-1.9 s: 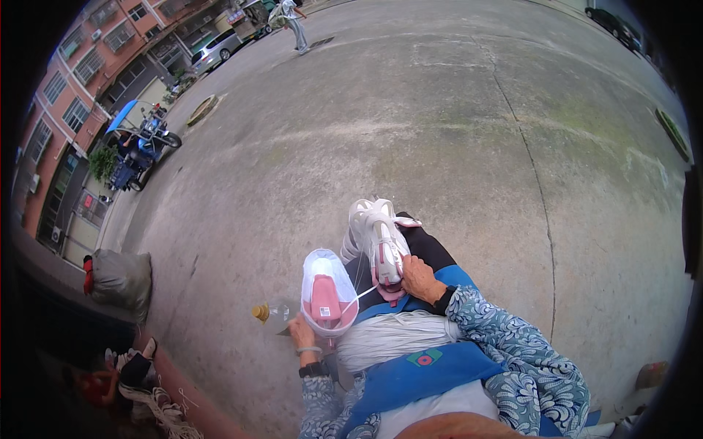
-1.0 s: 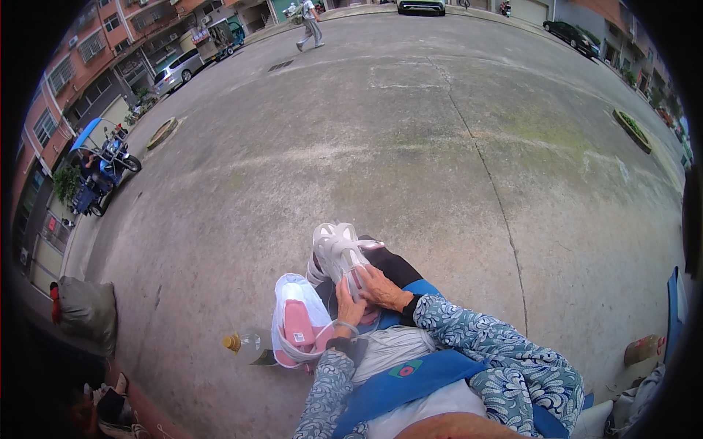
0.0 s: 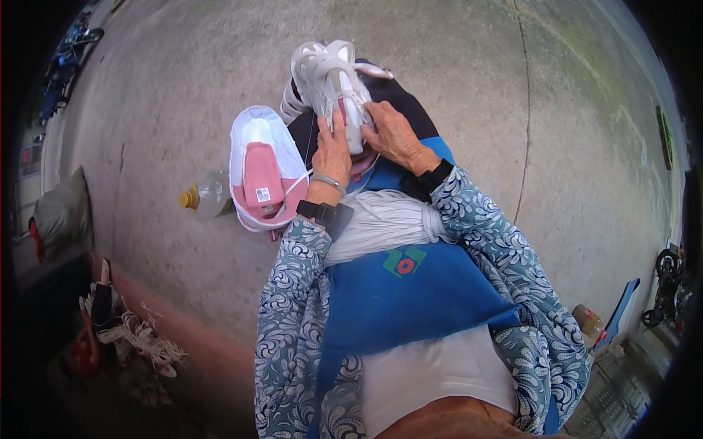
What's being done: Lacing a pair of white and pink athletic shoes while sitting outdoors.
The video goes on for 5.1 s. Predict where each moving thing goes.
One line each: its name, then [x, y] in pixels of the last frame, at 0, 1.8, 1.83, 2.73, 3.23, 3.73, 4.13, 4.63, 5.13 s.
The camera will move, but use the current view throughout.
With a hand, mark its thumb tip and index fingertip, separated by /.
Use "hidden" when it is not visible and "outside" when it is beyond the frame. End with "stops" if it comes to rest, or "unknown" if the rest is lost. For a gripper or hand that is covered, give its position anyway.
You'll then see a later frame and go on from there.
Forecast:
white and pink shoe upper: [345, 108] [353, 127] [360, 123] [366, 117] stops
white shoelace: hidden hidden hidden [459, 190] [542, 195] [396, 101] [383, 163] [452, 156] [379, 135]
left hand: [343, 147]/[336, 109] [357, 143]/[351, 141] [356, 145]/[349, 142] [450, 221]/[448, 191] [444, 223]/[445, 191] [434, 164]/[433, 139] [344, 97]/[367, 111] [331, 85]/[343, 104] [227, 144]/[247, 148]
right hand: [370, 126]/[372, 112] [422, 119]/[423, 115] [444, 113]/[443, 115] [476, 188]/[470, 185] [633, 168]/[632, 166] [408, 88]/[385, 83] [396, 186]/[386, 178] [511, 185]/[511, 189] [465, 95]/[453, 102]

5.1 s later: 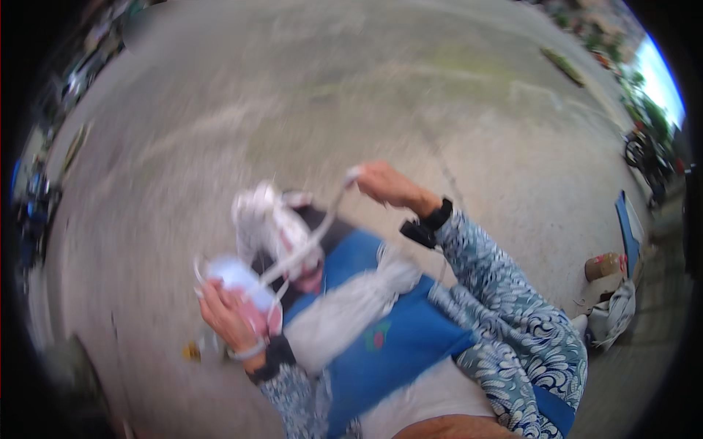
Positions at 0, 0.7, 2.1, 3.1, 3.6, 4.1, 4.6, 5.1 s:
white and pink shoe upper: [288, 241] [297, 247] [294, 263] [294, 263] [298, 262] [305, 256] [307, 255] [302, 252]
white shoelace: [308, 244] [262, 267] [356, 277] [360, 277] [291, 308] [330, 289] stops
left hand: [204, 283]/[220, 284] [219, 336]/[230, 335] [334, 278]/[355, 280] [340, 257]/[335, 254] [198, 319]/[190, 310] [297, 256]/[276, 256] [310, 260]/[284, 260] [309, 259]/[285, 259]
right hand: [359, 181]/[355, 190] [312, 237]/[318, 222] [369, 277]/[359, 277] [351, 216]/[352, 222] [298, 236]/[300, 236] [299, 235]/[303, 232] [302, 236]/[306, 235] [297, 242]/[294, 236]

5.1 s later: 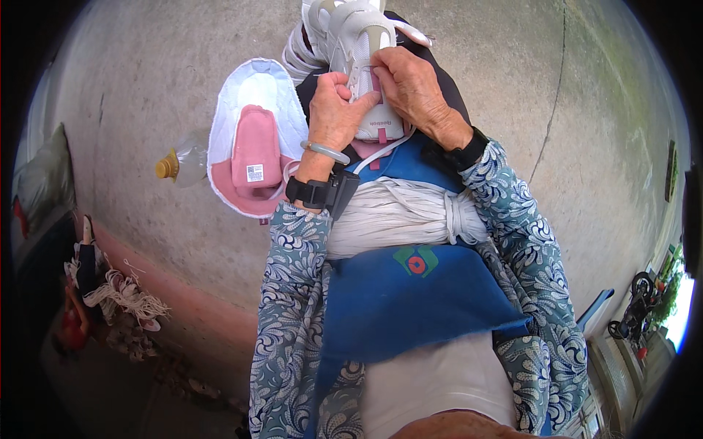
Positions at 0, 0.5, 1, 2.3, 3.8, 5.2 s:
white and pink shoe upper: [371, 82] [373, 92] [371, 92] [374, 88] [353, 77] [368, 83]
white shoelace: [384, 149] [380, 153] [372, 156] [355, 90] [188, 173] [381, 76]
left hand: [376, 95]/[343, 78] [330, 80]/[325, 65] [328, 91]/[335, 90] [345, 81]/[351, 80] [58, 346]/[46, 325] [104, 181]/[87, 165]
right hand: [381, 69]/[380, 60] [374, 72]/[374, 62] [366, 71]/[370, 63] [360, 79]/[349, 76] [383, 72]/[378, 57] [609, 86]/[616, 73]

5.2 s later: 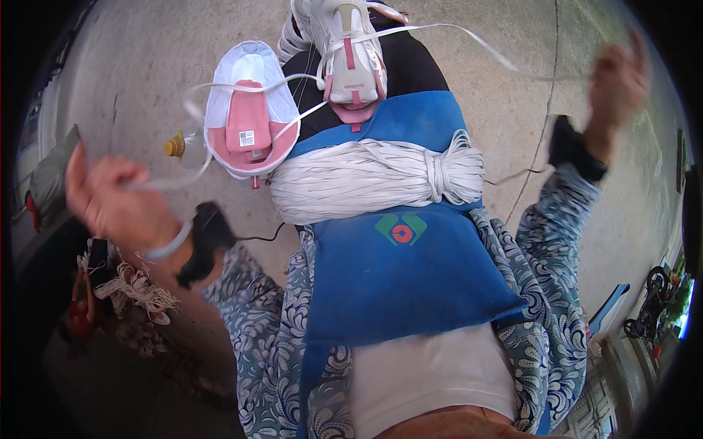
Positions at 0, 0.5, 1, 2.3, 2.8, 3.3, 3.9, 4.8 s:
white and pink shoe upper: [351, 60] [345, 64] [349, 69] [350, 70] [351, 71] [353, 72] [352, 70] [364, 73]
left hand: [95, 179]/[80, 165] [313, 54]/[304, 50] [326, 72]/[317, 72] [320, 58]/[313, 57] [319, 49]/[311, 49] [331, 47]/[325, 47] [334, 63]/[326, 38] [360, 57]/[351, 54]
right hand: [613, 55]/[618, 40] [376, 41]/[372, 29] [375, 50]/[376, 39] [375, 44]/[379, 42] [377, 42]/[381, 50] [373, 38]/[383, 46] [369, 63]/[380, 45] [383, 67]/[373, 50]

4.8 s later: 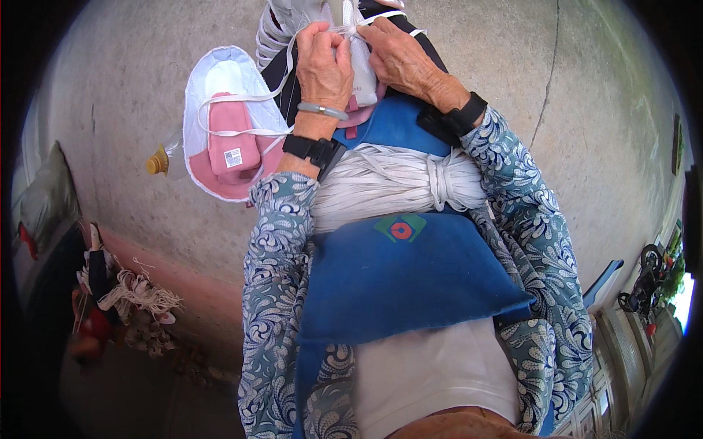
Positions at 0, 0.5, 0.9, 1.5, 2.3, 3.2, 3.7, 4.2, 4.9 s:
white and pink shoe upper: [356, 59] [358, 56] [356, 56] [348, 51] [344, 52] [340, 52] [336, 40] [336, 40] [351, 54]
white shoelace: [345, 31] [350, 30] [354, 37] [332, 35] [326, 41] [326, 37] [358, 48] [422, 106] [349, 54]
left hand: [351, 43]/[342, 40] [361, 46]/[351, 38] [364, 51]/[354, 44] [336, 50]/[326, 33] [312, 57]/[323, 30] [313, 47]/[308, 33] [378, 59]/[400, 71] [403, 172]/[422, 167] [353, 63]/[365, 73]
right hand: [376, 52]/[365, 35] [382, 47]/[369, 29] [383, 53]/[368, 37] [353, 42]/[351, 33] [336, 49]/[350, 42] [342, 49]/[352, 48] [451, 76]/[440, 104] [453, 150]/[442, 160] [378, 62]/[382, 48]

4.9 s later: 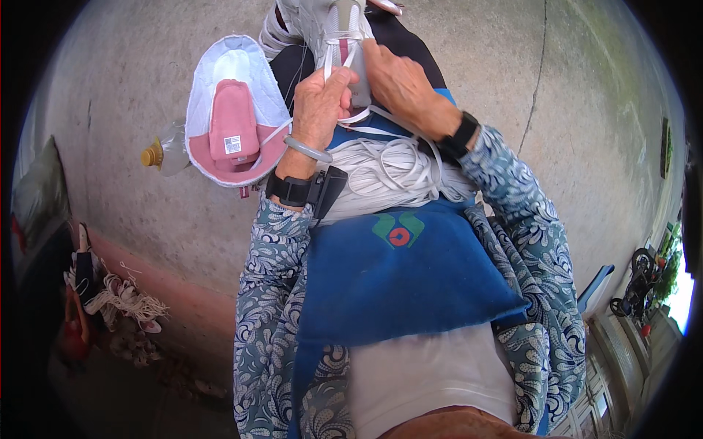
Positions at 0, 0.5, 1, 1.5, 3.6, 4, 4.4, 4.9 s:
white shoelace: [345, 59] [341, 68] [346, 91] [348, 105] [335, 45] [337, 50] stops
left hand: [349, 68]/[360, 79] [346, 87]/[344, 87] [356, 109]/[350, 134] [350, 156]/[361, 184] [279, 44]/[268, 50] [281, 47]/[269, 53] [283, 53]/[271, 60] [279, 54]/[267, 60]
right hand: [374, 69]/[378, 55] [357, 44]/[363, 30] [363, 78]/[370, 55] [373, 70]/[362, 87] [401, 55]/[398, 53] [396, 58]/[405, 64] [404, 63]/[402, 52] [384, 68]/[388, 76]

